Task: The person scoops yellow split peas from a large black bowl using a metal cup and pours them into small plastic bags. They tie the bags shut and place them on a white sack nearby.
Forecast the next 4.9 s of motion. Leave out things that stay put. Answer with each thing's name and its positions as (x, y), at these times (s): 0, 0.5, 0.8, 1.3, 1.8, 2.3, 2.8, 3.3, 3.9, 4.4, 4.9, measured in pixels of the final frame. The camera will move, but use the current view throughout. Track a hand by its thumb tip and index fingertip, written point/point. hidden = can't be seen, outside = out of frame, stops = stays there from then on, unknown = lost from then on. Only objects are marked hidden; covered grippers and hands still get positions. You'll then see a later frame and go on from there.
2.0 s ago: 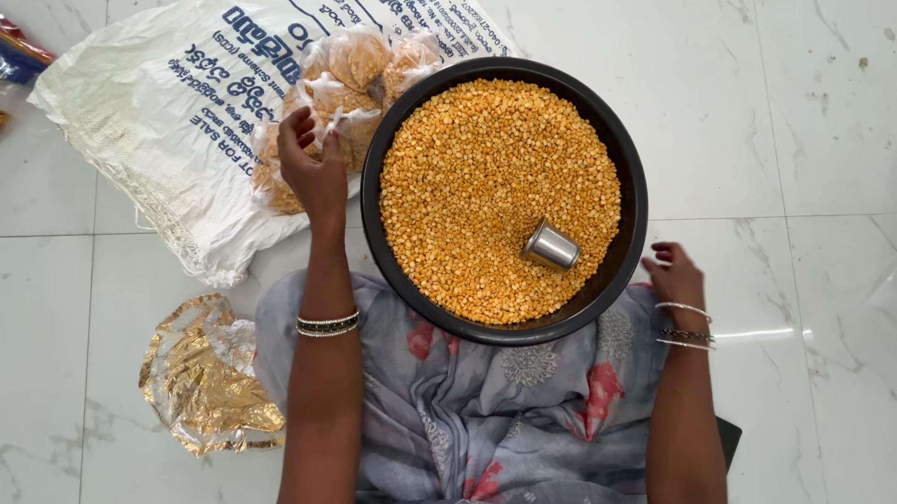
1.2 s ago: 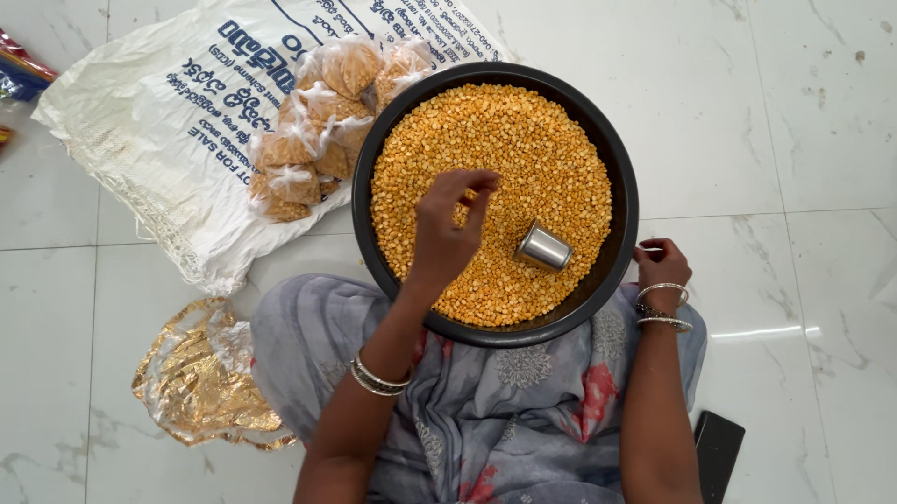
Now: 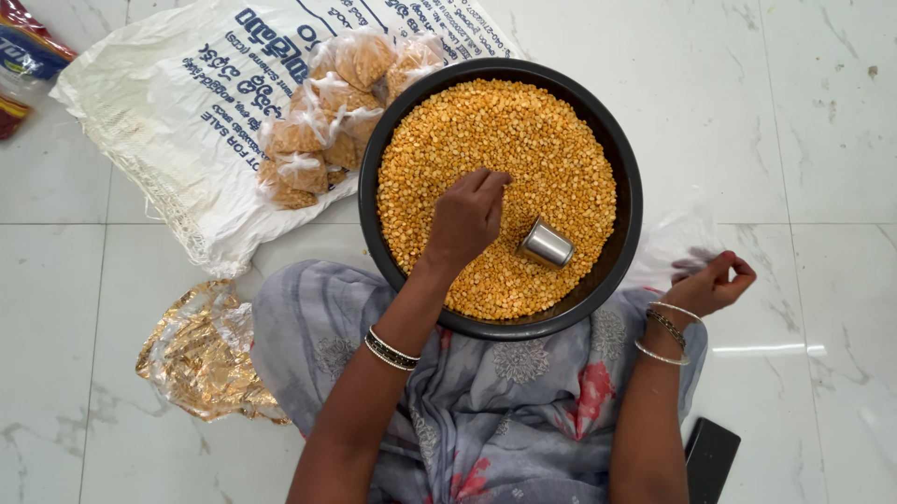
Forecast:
small clear plastic bag: (678, 246) (582, 109) (495, 141) (495, 127) (496, 115) (517, 123) (513, 132) (507, 128) (498, 171) (485, 160) (486, 191)
left hand: (500, 189)/(506, 179) (534, 218)/(527, 197) (521, 197)/(510, 181) (498, 181)/(502, 169) (481, 174)/(484, 163) (504, 188)/(507, 179) (474, 164)/(475, 159) (502, 181)/(501, 184) (473, 162)/(483, 178) (480, 171)/(492, 177) (480, 167)/(491, 173)
right hand: (731, 257)/(722, 262) (634, 148)/(653, 146) (530, 183)/(531, 180) (502, 194)/(517, 174) (505, 190)/(511, 183) (502, 193)/(516, 175) (522, 177)/(524, 168) (535, 172)/(530, 169) (545, 168)/(539, 178) (521, 204)/(503, 194) (502, 204)/(504, 178)

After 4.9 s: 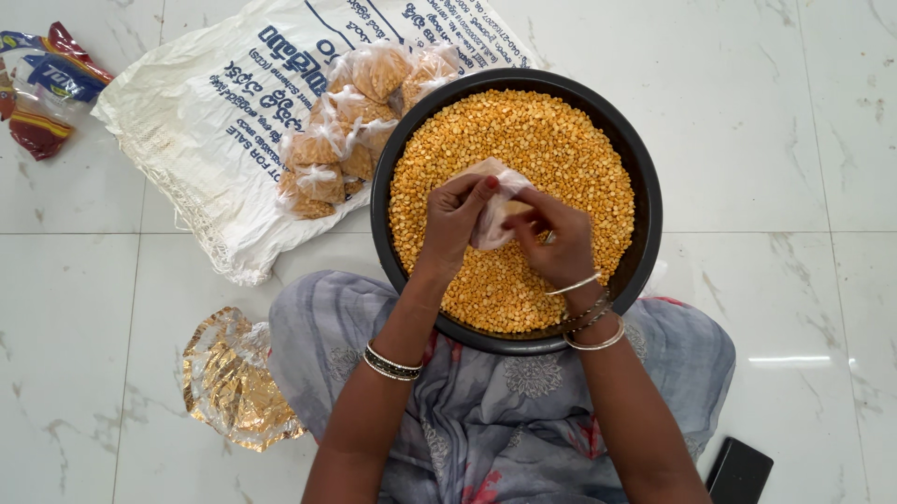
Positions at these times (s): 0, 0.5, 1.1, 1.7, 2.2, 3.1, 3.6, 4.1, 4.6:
small steel cup: (549, 256) (550, 255) (548, 286) (540, 258) (546, 216) (571, 191) (561, 214) (550, 224) (521, 221)
small clear plastic bag: (496, 204) (493, 204) (491, 204) (497, 209) (499, 216) (511, 244) (508, 233) (504, 230) (496, 238)
left hand: (490, 181)/(501, 186) (469, 174)/(483, 185) (465, 174)/(479, 183) (471, 176)/(487, 187) (475, 180)/(487, 188) (503, 199)/(509, 207) (498, 189)/(504, 200) stops
right hand: (512, 217)/(514, 191) (530, 243)/(535, 211) (533, 278)/(541, 257) (518, 248)/(544, 236) (535, 218)/(549, 213) (554, 212)/(583, 204) (540, 238)/(596, 189) (523, 247)/(544, 200) (525, 246)/(522, 218)

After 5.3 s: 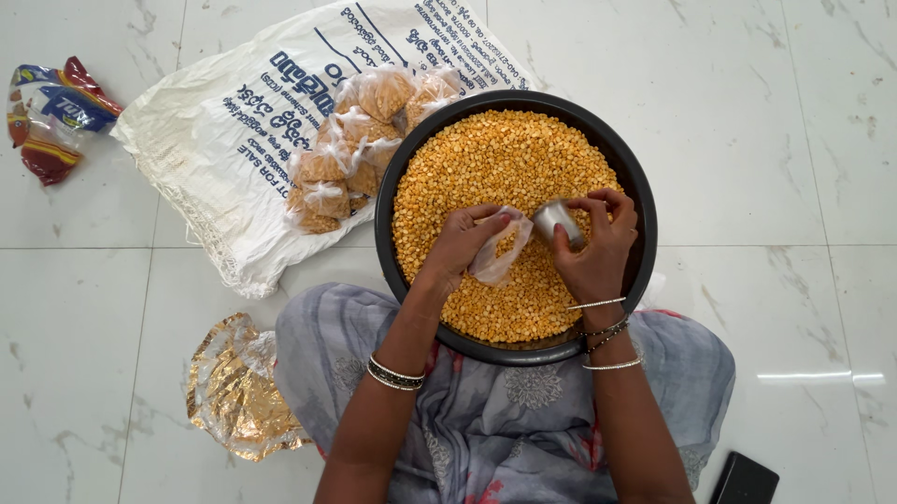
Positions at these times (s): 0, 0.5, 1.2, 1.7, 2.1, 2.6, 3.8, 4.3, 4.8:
small steel cup: (558, 225) (543, 274) stops
small clear plastic bag: (500, 249) (506, 240) (507, 238) (508, 238) (519, 236) (518, 248) (508, 257) (509, 281) (500, 284)
left hand: (507, 216)/(516, 213) (501, 210)/(509, 206) (466, 198)/(477, 189) (469, 215)/(487, 198) (492, 203)/(493, 197) (490, 193)/(476, 229) (476, 201)/(484, 215) (521, 243)/(516, 262) (525, 236)/(521, 245)
right hand: (560, 230)/(572, 208) (529, 244)/(521, 243) (544, 238)/(568, 222) (539, 237)/(544, 219) (559, 222)/(566, 220) (549, 224)/(555, 220) (518, 264)/(526, 257) (522, 272)/(520, 268) (525, 257)/(532, 248)

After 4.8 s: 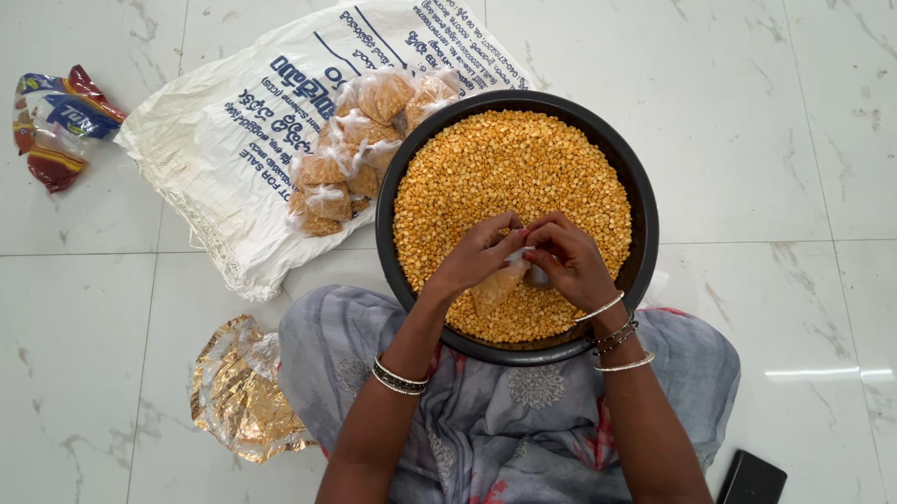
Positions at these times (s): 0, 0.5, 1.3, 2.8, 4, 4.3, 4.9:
left hand: (524, 234)/(520, 243) (531, 257)/(515, 249) (522, 263)/(516, 253) (510, 228)/(511, 225) (508, 231)/(509, 225) (492, 222)/(490, 215) (536, 252)/(531, 238)
right hand: (525, 255)/(531, 246) (538, 240)/(535, 238) (534, 241)/(531, 242) (522, 248)/(524, 237) (525, 254)/(525, 247) (519, 271)/(523, 262) (537, 238)/(544, 232)

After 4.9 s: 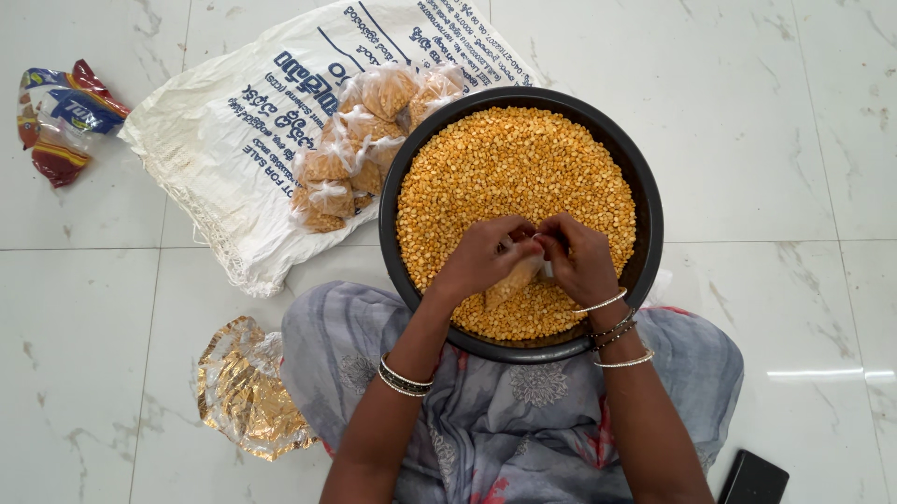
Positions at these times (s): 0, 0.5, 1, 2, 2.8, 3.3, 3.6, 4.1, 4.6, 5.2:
small clear plastic bag: (514, 277) (510, 241) (368, 131) (327, 153) stops
small clear plastic bag: hidden hidden hidden hidden hidden (727, 214) (611, 149) (554, 161) (530, 158) (534, 165)
left hand: (537, 250)/(532, 235) (518, 223)/(516, 215) (334, 93)/(344, 98) (488, 155)/(496, 151) (510, 193)/(517, 188) (522, 195)/(527, 188) (554, 215)/(556, 215) (524, 190)/(523, 183) (533, 206)/(539, 192) (525, 191)/(530, 199)
right hand: (538, 235)/(545, 229) (554, 222)/(560, 220) (550, 223)/(559, 223) (605, 200)/(607, 202) (659, 278)/(672, 266) (795, 208)/(812, 214) (604, 199)/(617, 204) (533, 226)/(539, 216) (539, 214)/(553, 207) (557, 211)/(564, 211)

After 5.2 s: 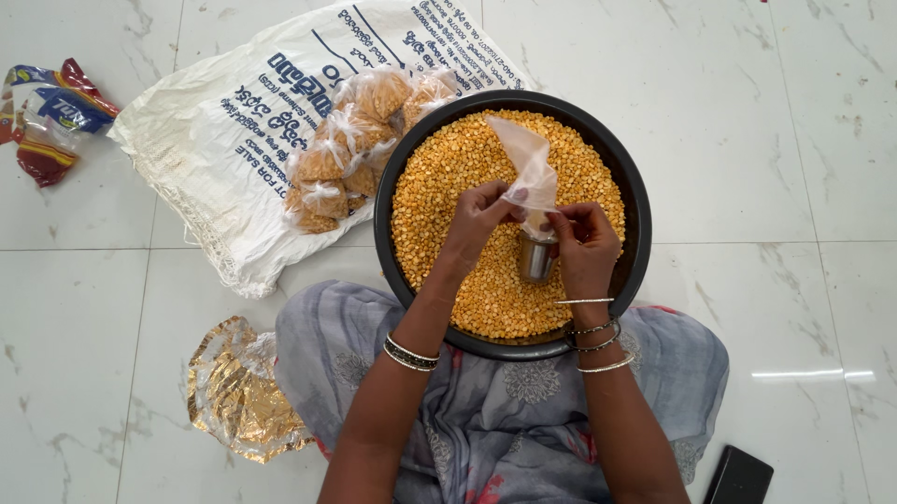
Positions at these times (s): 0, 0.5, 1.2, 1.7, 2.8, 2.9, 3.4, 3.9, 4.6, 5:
small steel cup: (535, 256) (535, 256) (535, 256) (535, 256) (536, 248) (535, 248) (506, 296) (524, 249) (549, 207) (551, 206)
small clear plastic bag: (528, 168) (531, 191) (522, 204) (513, 205) (483, 181) (482, 184) (481, 185) (490, 197) (496, 198) (513, 227)
left hand: (520, 193)/(524, 202) (514, 195)/(517, 203) (502, 180)/(520, 180) (522, 191)/(537, 198) (447, 159)/(464, 151) (448, 163)/(464, 151) (446, 162)/(463, 149) (463, 168)/(483, 159) (473, 170)/(489, 161) (511, 195)/(528, 195)
right hand: (551, 214)/(558, 213) (573, 217)/(573, 205) (584, 218)/(590, 210) (506, 250)/(522, 207) (520, 244)/(553, 222) (515, 244)/(546, 230) (495, 275)/(506, 270) (524, 236)/(541, 248) (545, 218)/(551, 212) (547, 231)/(550, 223)

